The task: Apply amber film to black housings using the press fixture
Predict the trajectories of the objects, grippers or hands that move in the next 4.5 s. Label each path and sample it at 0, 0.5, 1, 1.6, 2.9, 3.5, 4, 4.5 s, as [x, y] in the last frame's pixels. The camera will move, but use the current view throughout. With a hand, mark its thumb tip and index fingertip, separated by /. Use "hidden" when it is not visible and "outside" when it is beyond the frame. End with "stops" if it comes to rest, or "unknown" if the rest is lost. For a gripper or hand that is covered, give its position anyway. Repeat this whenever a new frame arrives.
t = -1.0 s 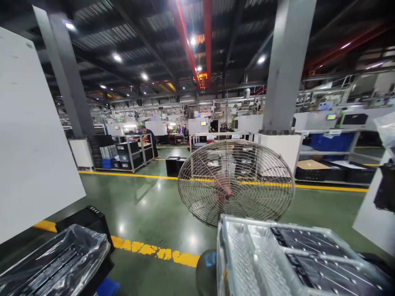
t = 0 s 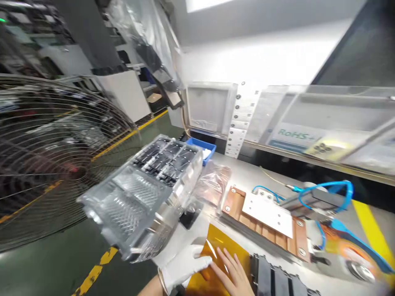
stack of amber film sheets: [219, 265] [234, 264] [231, 279] [217, 270] [205, 246] stops
amber film sheet: hidden hidden hidden [286, 269] [281, 236] [270, 211] stops
left hand: [215, 263]/[221, 260] [232, 267]/[239, 266] [235, 269]/[239, 270] [211, 245]/[204, 256] [255, 213]/[248, 218] [248, 198]/[245, 200] stops
right hand: [212, 293]/[210, 263] [237, 263]/[233, 251] [241, 260]/[235, 258] [326, 276]/[320, 270] [312, 248]/[303, 259] [293, 214]/[300, 227] [291, 213]/[299, 227] [313, 236]/[319, 244]

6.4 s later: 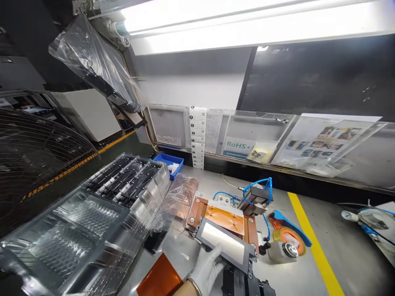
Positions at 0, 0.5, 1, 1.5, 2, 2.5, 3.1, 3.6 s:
black plastic housing: [225, 244] [224, 221] [227, 219] [225, 218] [224, 222] [215, 242] [198, 280] [192, 282]
left hand: [220, 244]/[210, 232] [224, 231]/[225, 233] [228, 234]/[230, 221] [214, 215]/[210, 202] [208, 214]/[206, 212] unknown

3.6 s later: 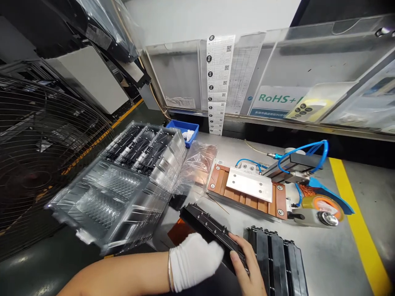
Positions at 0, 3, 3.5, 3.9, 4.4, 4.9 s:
black plastic housing: [215, 236] [106, 189] [118, 185] [113, 181] stops
stack of amber film sheets: [180, 234] hidden hidden hidden [199, 241] [206, 250]
left hand: [214, 253]/[218, 251] [81, 192]/[84, 186] [101, 197]/[100, 220] unknown

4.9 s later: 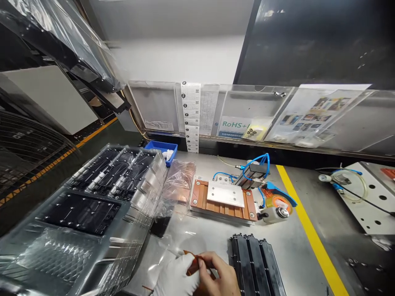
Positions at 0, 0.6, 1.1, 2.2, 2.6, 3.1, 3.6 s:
amber film sheet: hidden hidden [242, 245] [225, 236] [231, 194] [228, 188] [229, 188]
left hand: [199, 268]/[202, 267] [209, 269]/[209, 265] unknown
right hand: [200, 261]/[196, 263] [206, 257]/[202, 253] [262, 239]/[259, 236] [232, 231]/[230, 235] [249, 202]/[249, 212] [243, 193]/[247, 201] [241, 193]/[249, 201]

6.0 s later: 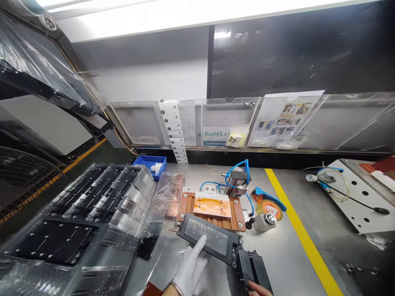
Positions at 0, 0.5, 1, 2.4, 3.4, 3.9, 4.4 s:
black plastic housing: [209, 239] [212, 212] [213, 203] [209, 250] [203, 254] [204, 258] [199, 260]
left hand: [204, 239]/[204, 233] [208, 219]/[209, 222] [215, 219]/[218, 214] unknown

